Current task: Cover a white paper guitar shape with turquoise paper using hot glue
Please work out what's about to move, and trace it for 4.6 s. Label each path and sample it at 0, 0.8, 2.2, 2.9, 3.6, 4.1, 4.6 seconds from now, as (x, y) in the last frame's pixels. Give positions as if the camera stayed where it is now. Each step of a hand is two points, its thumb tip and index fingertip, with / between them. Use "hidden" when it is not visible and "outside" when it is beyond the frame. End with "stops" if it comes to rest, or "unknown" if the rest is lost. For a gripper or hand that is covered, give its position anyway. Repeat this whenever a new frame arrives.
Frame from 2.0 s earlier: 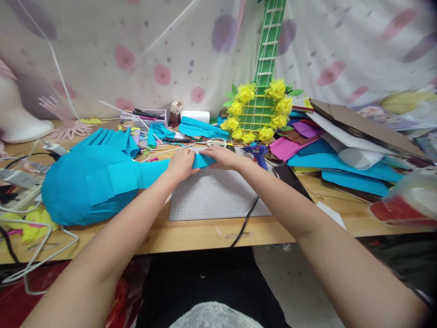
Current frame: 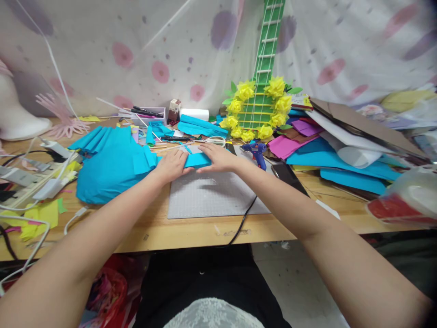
turquoise paper-covered guitar shape: (124, 171) (133, 162) (128, 156) (141, 178) (160, 177) (161, 181) (162, 180)
blue hot glue gun: (257, 151) (257, 151) (257, 151) (257, 151) (257, 148) (259, 147) (241, 150)
small turquoise paper piece: (143, 161) (147, 151) hidden hidden hidden hidden hidden
left hand: (191, 168)/(189, 157) (192, 166)/(192, 153) (173, 171)/(173, 149) (190, 171)/(179, 151) (199, 151)/(184, 140) (179, 154)/(180, 151) (181, 137)/(180, 129)
right hand: (199, 173)/(198, 149) (193, 168)/(200, 155) (197, 166)/(201, 149) (205, 155)/(200, 136) (246, 151)/(261, 143) (251, 151)/(256, 151) (235, 156)/(236, 157)

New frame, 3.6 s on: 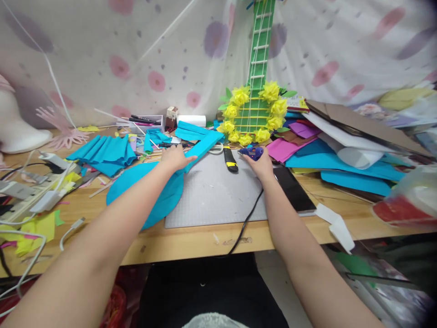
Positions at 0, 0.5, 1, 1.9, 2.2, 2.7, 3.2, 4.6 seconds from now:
blue hot glue gun: (253, 152) (256, 151) (237, 155) (203, 157) (201, 157) (201, 159) (201, 160) (185, 155)
small turquoise paper piece: hidden hidden hidden (177, 152) (172, 150) (174, 149) (175, 150) (167, 142)
left hand: (196, 157)/(180, 147) (175, 161)/(177, 159) (177, 145)/(176, 136) (167, 154)/(169, 154) (160, 152)/(161, 152) (168, 157)/(161, 147) (177, 172)/(165, 145) (168, 159)/(151, 128)
right hand: (243, 156)/(258, 147) (248, 156)/(253, 155) (231, 162)/(233, 163) (197, 163)/(203, 166) (195, 162)/(201, 165) (196, 166)/(201, 166) (196, 166)/(202, 168) (180, 163)/(186, 158)

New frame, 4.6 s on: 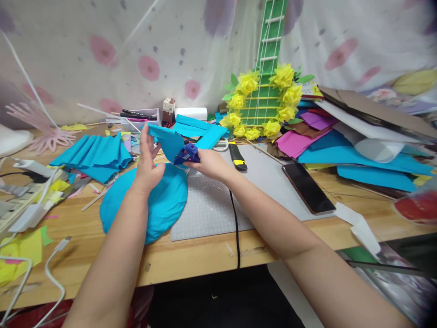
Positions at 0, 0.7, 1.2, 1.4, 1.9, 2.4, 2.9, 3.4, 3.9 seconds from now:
blue hot glue gun: (188, 155) (185, 154) (194, 156) (197, 156) (202, 158) (195, 157) (196, 158) (263, 147) (267, 149)
small turquoise paper piece: (167, 141) (163, 138) (161, 139) (160, 139) (157, 139) (157, 139) (156, 139) (158, 139) (160, 152)
left hand: (169, 161)/(147, 124) (164, 159)/(144, 124) (160, 163)/(147, 135) (159, 163)/(147, 136) (157, 162)/(143, 135) (157, 162)/(144, 134) (157, 161)/(142, 134) (156, 158)/(147, 134) (154, 150)/(151, 140)
right hand: (184, 164)/(189, 157) (182, 163)/(188, 156) (190, 165)/(197, 160) (194, 166)/(201, 160) (198, 167)/(202, 160) (192, 166)/(197, 159) (192, 167)/(197, 160) (253, 149)/(252, 155) (258, 153)/(270, 147)

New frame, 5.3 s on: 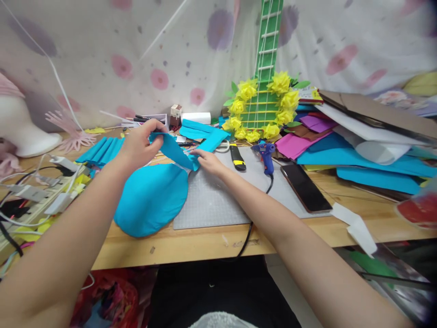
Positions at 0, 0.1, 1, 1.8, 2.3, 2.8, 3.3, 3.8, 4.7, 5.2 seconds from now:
small turquoise paper piece: (171, 148) (168, 147) (160, 151) (161, 178) (160, 181) hidden hidden hidden (150, 190) (150, 190)
left hand: (160, 137)/(166, 133) (157, 136)/(164, 133) (154, 150)/(163, 151) (147, 190)/(146, 194) (156, 188)/(151, 193) (177, 180)/(177, 166) (178, 181)/(178, 169) (179, 180)/(179, 170) (147, 158)/(143, 153) (150, 163)/(147, 157)
right hand: (199, 158)/(188, 153) (195, 159)/(185, 156) (185, 171)/(179, 165) (177, 174)/(174, 166) (172, 178)/(168, 168) (181, 174)/(171, 167) (181, 176)/(177, 168) (181, 176)/(177, 166) (177, 177)/(173, 169) (180, 181)/(176, 171)

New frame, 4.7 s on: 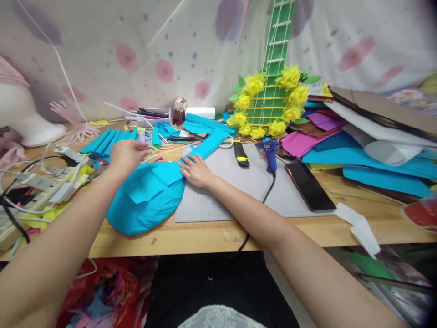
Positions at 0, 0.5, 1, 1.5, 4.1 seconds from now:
small turquoise paper piece: (152, 183) (152, 183) hidden hidden (174, 163)
left hand: (150, 151)/(146, 146) (153, 156)/(150, 151) (177, 175)/(181, 170) (174, 178)/(179, 173) (180, 168)/(184, 150)
right hand: (179, 171)/(176, 163) (182, 176)/(178, 165) (182, 173)/(178, 163) (183, 175)/(179, 163) (229, 135)/(238, 132)

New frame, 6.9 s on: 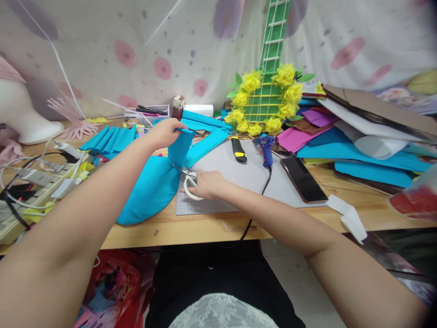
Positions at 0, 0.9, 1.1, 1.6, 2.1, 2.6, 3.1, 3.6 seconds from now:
white-handled scissors: (190, 179) (193, 177) (193, 177) (187, 174) (184, 172) (184, 169) (198, 163) (225, 161)
small turquoise paper piece: (180, 148) (180, 147) (180, 147) (180, 146) (179, 145) (179, 145) (174, 125) (136, 140)
left hand: (178, 132)/(187, 130) (178, 131)/(186, 129) (179, 131)/(186, 129) (178, 130)/(186, 128) (177, 130)/(187, 128) (176, 129)/(185, 128) (163, 112)/(169, 109) (145, 136)/(130, 117)
right hand: (180, 188)/(198, 179) (187, 187)/(200, 177) (185, 187)/(200, 177) (179, 183)/(195, 171) (175, 178)/(191, 168) (177, 177)/(191, 170) (197, 167)/(205, 164) (226, 163)/(232, 157)

